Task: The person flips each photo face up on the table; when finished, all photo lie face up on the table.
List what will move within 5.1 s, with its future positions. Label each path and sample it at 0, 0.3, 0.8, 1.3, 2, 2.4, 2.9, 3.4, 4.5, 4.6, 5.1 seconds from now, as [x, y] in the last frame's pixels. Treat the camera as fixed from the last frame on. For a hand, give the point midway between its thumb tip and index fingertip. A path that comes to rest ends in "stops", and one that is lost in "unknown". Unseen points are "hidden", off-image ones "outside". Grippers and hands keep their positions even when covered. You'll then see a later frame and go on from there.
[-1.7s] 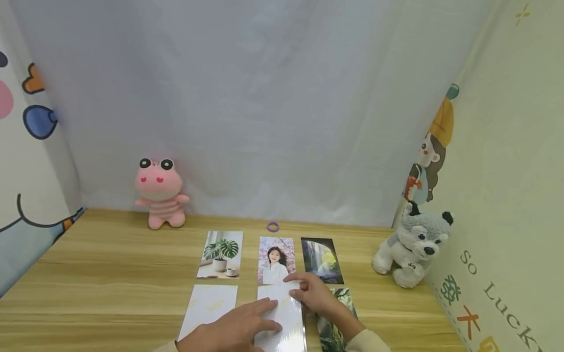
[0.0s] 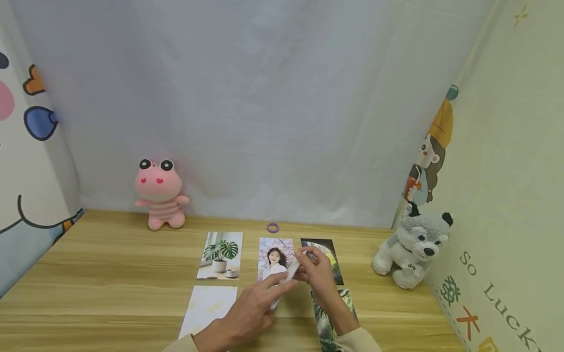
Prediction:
aurora photo with three people: [285, 278] [286, 276] [289, 270] [290, 271] [285, 274] [286, 279] [277, 291] [274, 292] [274, 301] [274, 305] [275, 322]
left hand: [282, 286] [281, 283] [282, 271] [284, 265] [279, 264] [274, 250] [276, 248] [271, 253] [265, 266] [264, 270] [265, 288]
right hand: [292, 247] [293, 246] [292, 248] [292, 250] [296, 255] [297, 255] [286, 258] [288, 259] [288, 288] [288, 291] [288, 306]

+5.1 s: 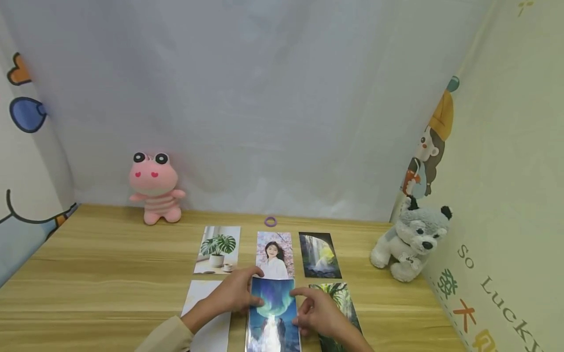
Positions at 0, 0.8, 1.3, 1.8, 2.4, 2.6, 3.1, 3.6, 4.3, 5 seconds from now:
left hand: [263, 283] [264, 291] [263, 291] [259, 284] [224, 285] [218, 294] [207, 312] [202, 318] stops
right hand: [286, 300] [286, 306] [286, 305] [289, 290] [269, 271] [259, 270] [236, 273] [229, 276] [226, 277] [226, 272]

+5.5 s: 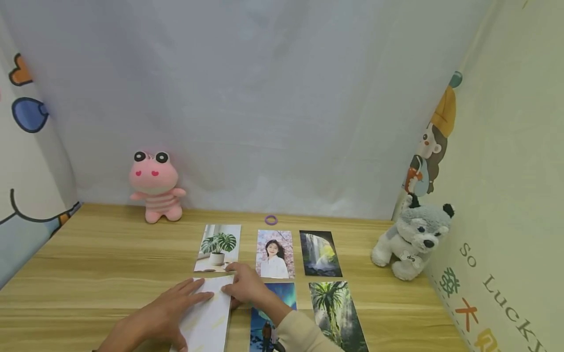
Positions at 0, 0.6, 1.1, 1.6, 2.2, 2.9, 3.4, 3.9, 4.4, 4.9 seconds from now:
red parrot photo: [206, 314] [208, 310] [213, 300] [222, 274] [227, 266] [228, 262] [233, 258] [234, 262] [231, 266] [225, 276]
left hand: [202, 315] [203, 312] [217, 301] [234, 291] [227, 271] [228, 269] [232, 255] [233, 256] [231, 254] [227, 240]
right hand: [223, 274] [221, 274] [228, 260] [240, 242] [242, 236] [245, 233] [239, 237] [241, 240] [244, 245] [241, 246]

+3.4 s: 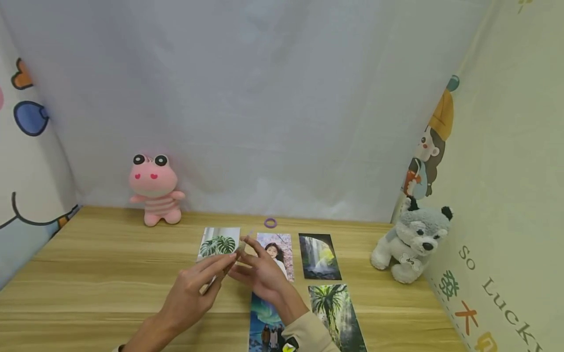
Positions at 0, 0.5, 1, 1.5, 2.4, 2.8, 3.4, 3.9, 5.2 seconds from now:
red parrot photo: [232, 261] [233, 265] [230, 269] [225, 279] [216, 288] [213, 286] [209, 285] [205, 297] [204, 319]
left hand: [231, 258] [232, 259] [230, 256] [226, 243] [222, 248] [215, 245] [207, 247] [207, 259] [206, 285]
right hand: [238, 240] [241, 243] [243, 248] [240, 249] [233, 251] [236, 250] [226, 272] [225, 280] [221, 302]

